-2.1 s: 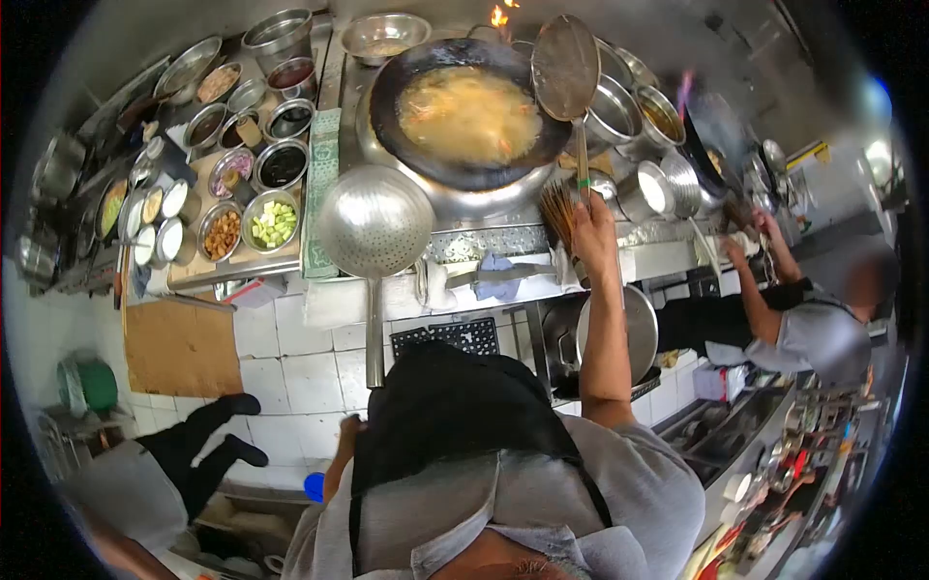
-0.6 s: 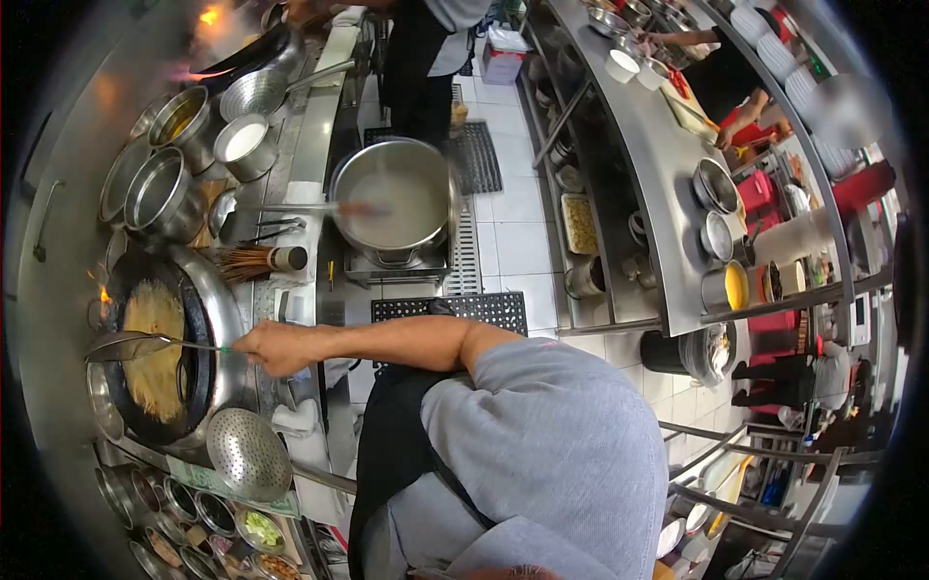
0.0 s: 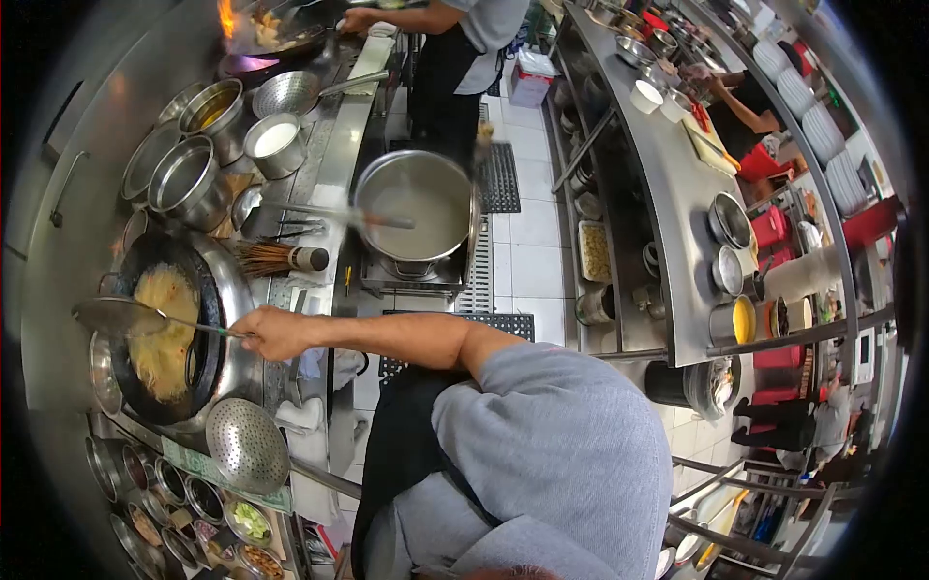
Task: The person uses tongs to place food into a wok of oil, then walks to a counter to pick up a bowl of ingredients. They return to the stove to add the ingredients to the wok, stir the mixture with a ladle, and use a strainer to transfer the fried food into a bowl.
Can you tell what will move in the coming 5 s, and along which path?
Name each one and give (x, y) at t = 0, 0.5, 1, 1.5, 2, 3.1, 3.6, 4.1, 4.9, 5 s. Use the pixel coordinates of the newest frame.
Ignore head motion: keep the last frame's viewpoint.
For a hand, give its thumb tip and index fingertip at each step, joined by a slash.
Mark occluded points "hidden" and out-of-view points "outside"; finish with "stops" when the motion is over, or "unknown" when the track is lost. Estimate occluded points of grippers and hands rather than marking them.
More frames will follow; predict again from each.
mesh skimmer with green-banded handle: (131, 316) (169, 322) (186, 316) stops
left hand: (332, 422)/(340, 420) (382, 416)/(392, 417) (405, 387)/(414, 391) (435, 327)/(440, 337) (448, 331)/(450, 341) (441, 371)/(447, 381) (466, 374)/(468, 381) (458, 319)/(470, 338) (469, 300)/(484, 305) (470, 300)/(486, 305)
right hand: (249, 344)/(234, 337) (215, 345)/(208, 326) (471, 279)/(471, 273) (669, 319)/(691, 303) (662, 337)/(692, 323) stops

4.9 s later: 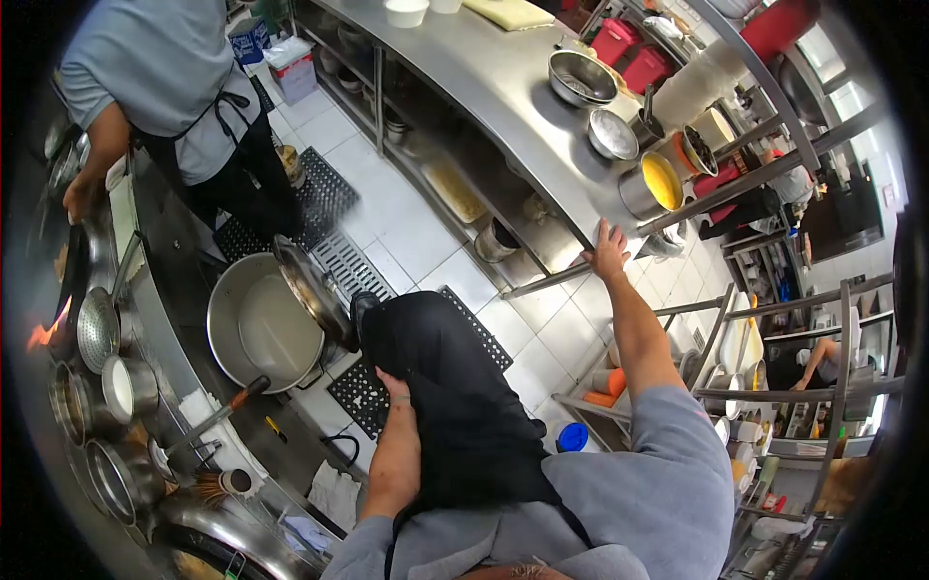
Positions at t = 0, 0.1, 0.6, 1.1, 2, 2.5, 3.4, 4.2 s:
left hand: (376, 357)/(393, 345) (377, 356)/(394, 344) (375, 360)/(390, 349) (383, 355)/(398, 344) (388, 357)/(402, 347) (396, 365)/(409, 363) (382, 431)/(385, 430) (413, 440)/(422, 443)
right hand: (585, 257)/(605, 219) (584, 257)/(604, 219) (584, 258)/(604, 220) (585, 257)/(605, 219) (585, 258)/(605, 220) (586, 257)/(605, 220) (566, 259)/(579, 232) (525, 211)/(521, 214)

